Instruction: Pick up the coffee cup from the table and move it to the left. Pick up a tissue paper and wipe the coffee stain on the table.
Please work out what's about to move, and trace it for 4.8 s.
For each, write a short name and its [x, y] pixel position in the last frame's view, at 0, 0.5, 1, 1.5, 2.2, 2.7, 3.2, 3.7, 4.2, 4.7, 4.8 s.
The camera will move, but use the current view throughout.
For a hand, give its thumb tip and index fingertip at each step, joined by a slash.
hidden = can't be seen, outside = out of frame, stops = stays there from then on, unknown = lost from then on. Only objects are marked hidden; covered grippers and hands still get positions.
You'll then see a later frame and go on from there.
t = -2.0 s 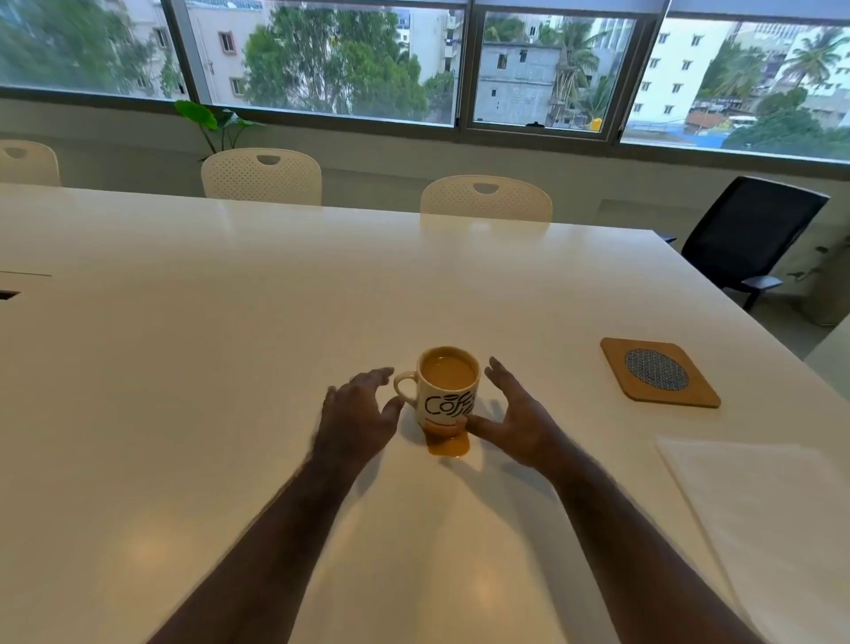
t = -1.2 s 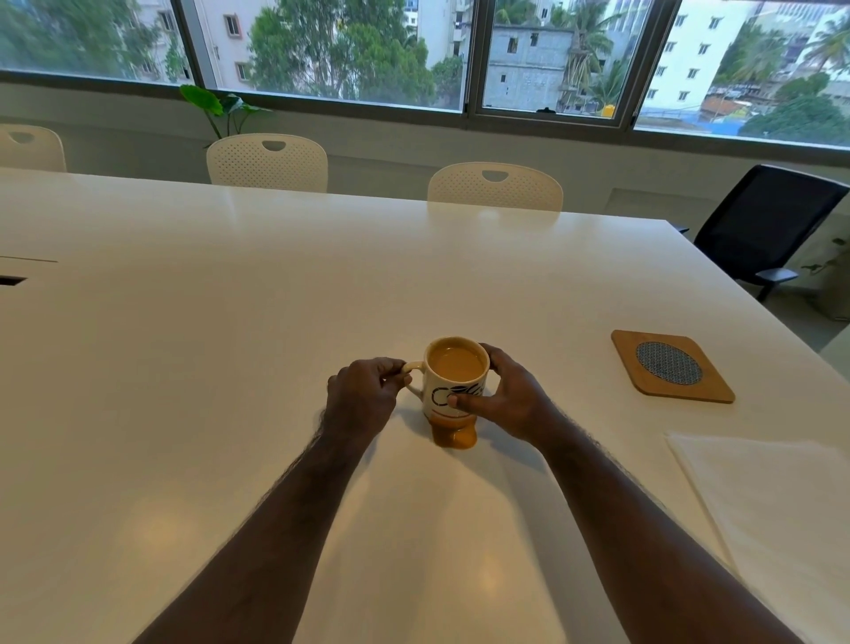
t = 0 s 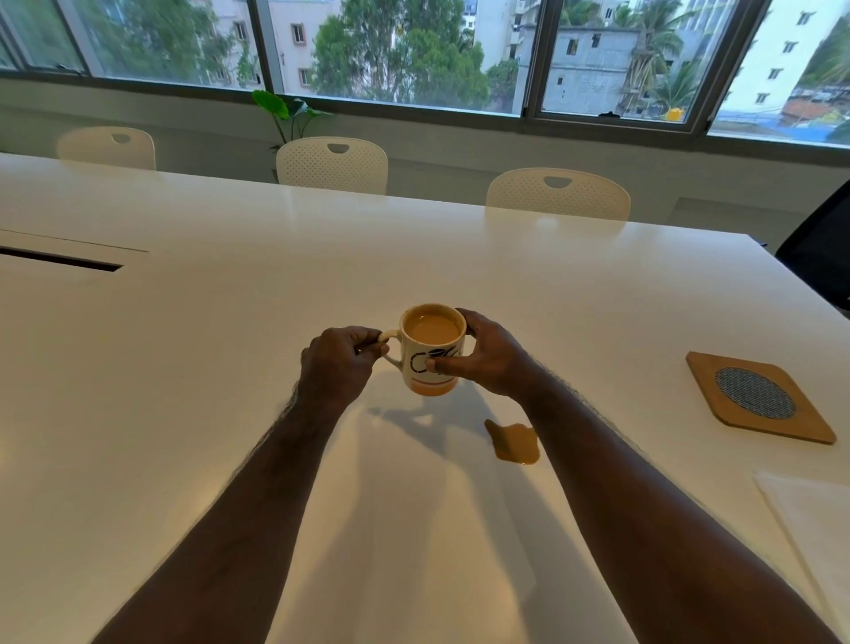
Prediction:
cream coffee mug with orange base: [432, 349] [385, 354] [368, 358] [369, 359] [359, 360] stops
white tissue paper: [815, 538] [815, 538] [815, 538] [815, 538] [815, 538] [815, 538] [815, 538] [815, 538] [815, 538] outside outside
left hand: [387, 344]/[384, 337] [338, 352]/[335, 346] [321, 358]/[317, 350] [320, 359]/[317, 352] [340, 343]/[326, 306] [499, 373]/[479, 314] [656, 458]/[632, 388] [839, 553]/[814, 477] outside outside outside
right hand: [427, 365]/[440, 316] [378, 370]/[390, 324] [362, 376]/[375, 328] [362, 376]/[374, 329] [417, 382]/[441, 327] [496, 411]/[534, 366] [656, 494]/[703, 448] outside outside outside outside

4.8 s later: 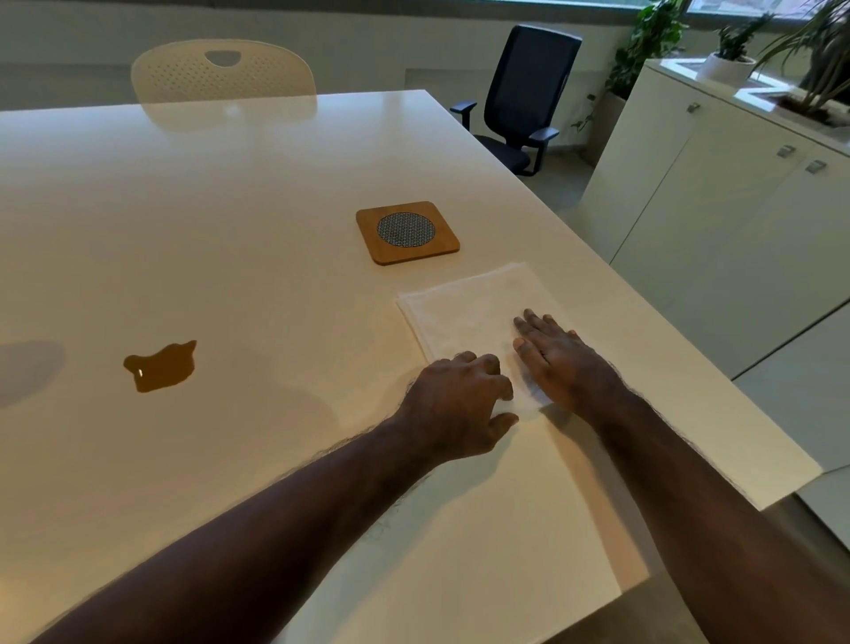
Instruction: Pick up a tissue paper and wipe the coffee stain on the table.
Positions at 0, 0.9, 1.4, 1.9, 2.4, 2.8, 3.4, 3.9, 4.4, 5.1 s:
white tissue paper: [497, 331] [498, 335] [492, 287] [508, 247] [414, 248] [263, 256] [168, 283] [190, 376] [179, 390] [154, 383]
left hand: [521, 411]/[517, 383] [469, 312]/[474, 315] [451, 307]/[437, 272] [412, 260]/[416, 245] [287, 265]/[288, 237] [77, 222]/[92, 191] outside [53, 446]/[83, 404] [101, 406]/[82, 363] [111, 405]/[81, 363]
right hand: [521, 340]/[517, 316] [513, 347]/[519, 319] [543, 274]/[541, 264] [578, 194]/[567, 181] [484, 192]/[460, 175] [354, 227]/[306, 199] [252, 248]/[221, 225] [272, 360]/[230, 332] [175, 411]/[209, 336] [124, 394]/[163, 324]

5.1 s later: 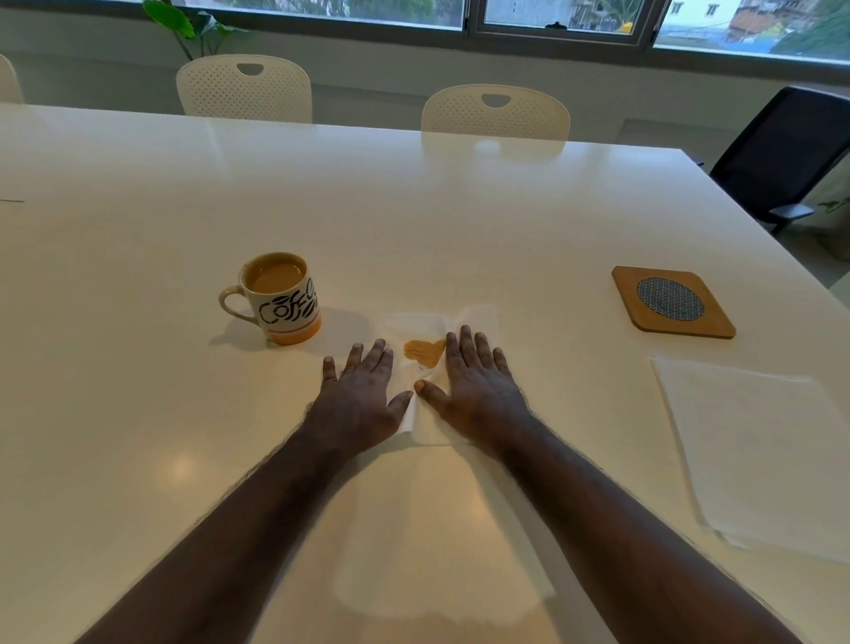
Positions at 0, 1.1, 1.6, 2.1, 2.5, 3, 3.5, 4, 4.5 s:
white tissue paper: [422, 374] [432, 369] [470, 360] [431, 329] [397, 345] [431, 380] [499, 367] [447, 326] [386, 355]
left hand: [407, 385]/[388, 342] [429, 426]/[423, 374] [460, 405]/[462, 364] [423, 372]/[425, 334] [398, 394]/[392, 353] [438, 445]/[431, 394] [486, 422]/[488, 378] [432, 372]/[434, 334] [393, 411]/[381, 363]
right hand: [420, 381]/[452, 330] [428, 412]/[424, 370] [458, 408]/[468, 360] [415, 376]/[430, 331] [388, 394]/[394, 350] [425, 456]/[429, 392] [467, 436]/[491, 371] [419, 381]/[438, 331] [379, 411]/[382, 362]

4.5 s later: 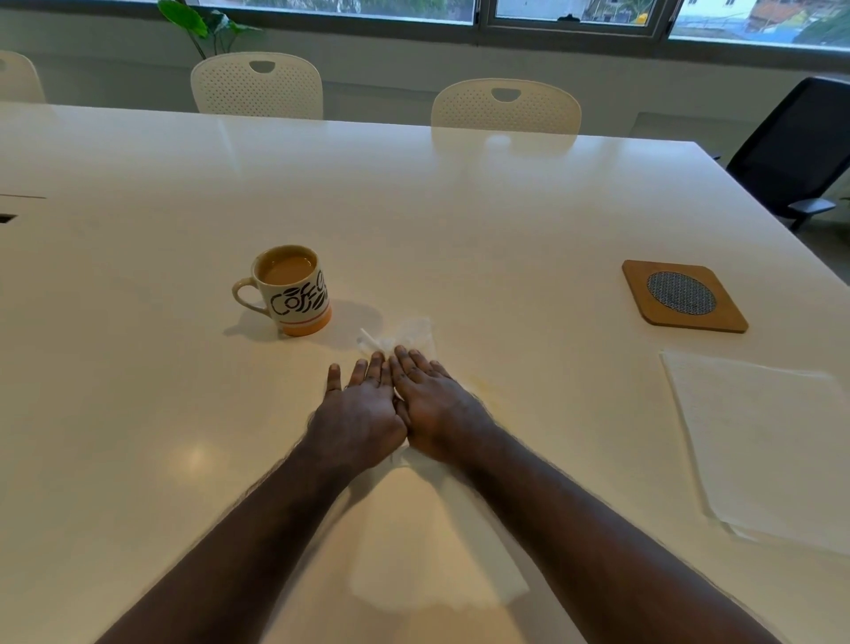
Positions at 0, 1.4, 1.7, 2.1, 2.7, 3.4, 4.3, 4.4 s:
white tissue paper: [394, 347] [455, 411] [462, 401] [456, 377] [392, 368] [523, 405] [418, 424] [442, 433]
left hand: [401, 401]/[389, 354] [438, 383]/[448, 362] [450, 386]/[475, 357] [455, 384]/[462, 353] [395, 410]/[392, 364] [509, 454]/[510, 400] [422, 490]/[413, 424] [440, 504]/[432, 434]
right hand: [388, 401]/[391, 354] [463, 417]/[466, 384] [461, 445]/[452, 383] [454, 395]/[457, 349] [379, 424]/[385, 364] [484, 477]/[515, 398] [399, 504]/[403, 426] [412, 522]/[419, 437]

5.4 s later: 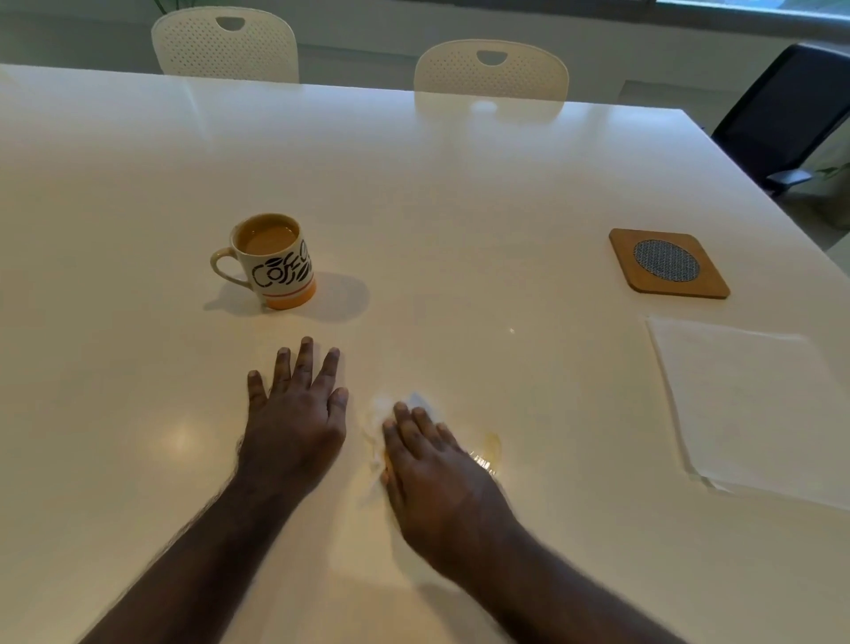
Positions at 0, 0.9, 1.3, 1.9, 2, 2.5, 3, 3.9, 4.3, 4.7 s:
white tissue paper: [394, 425] [436, 477] [578, 477] [470, 310] [446, 290] [375, 458] [469, 321] [502, 376] [515, 395] [498, 390]
left hand: [338, 387]/[329, 341] [337, 389]/[328, 343] [336, 390]/[327, 343] [332, 386]/[321, 341] [324, 384]/[311, 341] [310, 383]/[300, 342] stops
right hand: [387, 464]/[389, 415] [451, 514]/[446, 485] [562, 516]/[580, 497] [460, 322]/[471, 298] [439, 306]/[450, 285] [407, 517]/[389, 470] [468, 337]/[471, 310] [515, 379]/[505, 354] [535, 404]/[501, 358] [507, 391]/[466, 357]

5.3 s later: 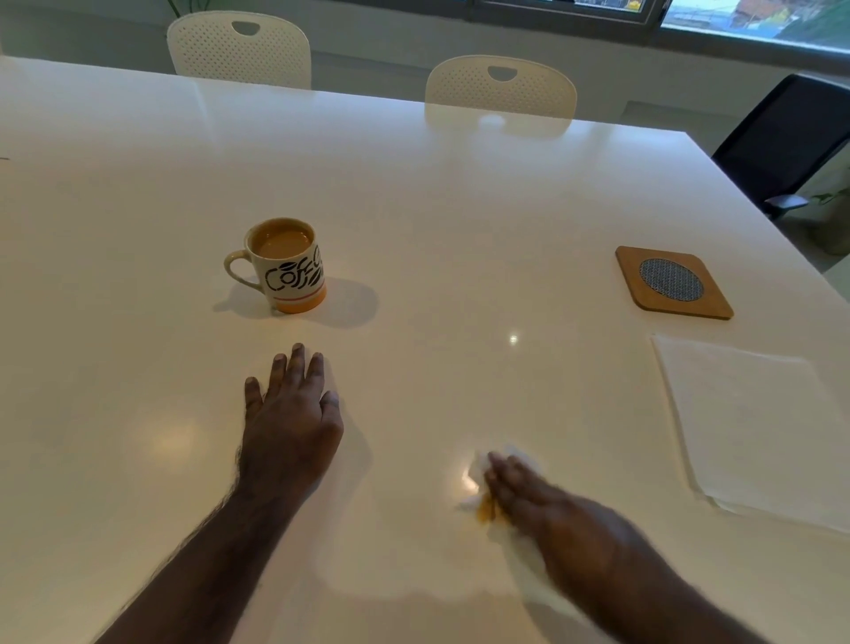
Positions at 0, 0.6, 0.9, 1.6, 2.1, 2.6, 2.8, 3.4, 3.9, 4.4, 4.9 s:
white tissue paper: [491, 489] [433, 483] [566, 424] [412, 559] [534, 381] [373, 336] [437, 321] [520, 323] [426, 345] [418, 312] [417, 301]
left hand: [328, 393]/[313, 348] [329, 391]/[312, 347] [329, 391]/[313, 346] [328, 391]/[314, 347] [329, 392]/[315, 348] [331, 391]/[316, 345] [330, 393]/[314, 345] [330, 392]/[314, 346] [252, 325]/[223, 286] [245, 261]/[244, 252] [244, 259]/[246, 258]
right hand: [533, 511]/[489, 461] [465, 559]/[432, 512] [591, 439]/[579, 397] [458, 564]/[429, 522] [549, 402]/[539, 364] [395, 347]/[381, 308] [462, 325]/[455, 304] [523, 342]/[525, 327] [453, 357]/[426, 327] [432, 320]/[416, 301] [430, 304]/[417, 290]

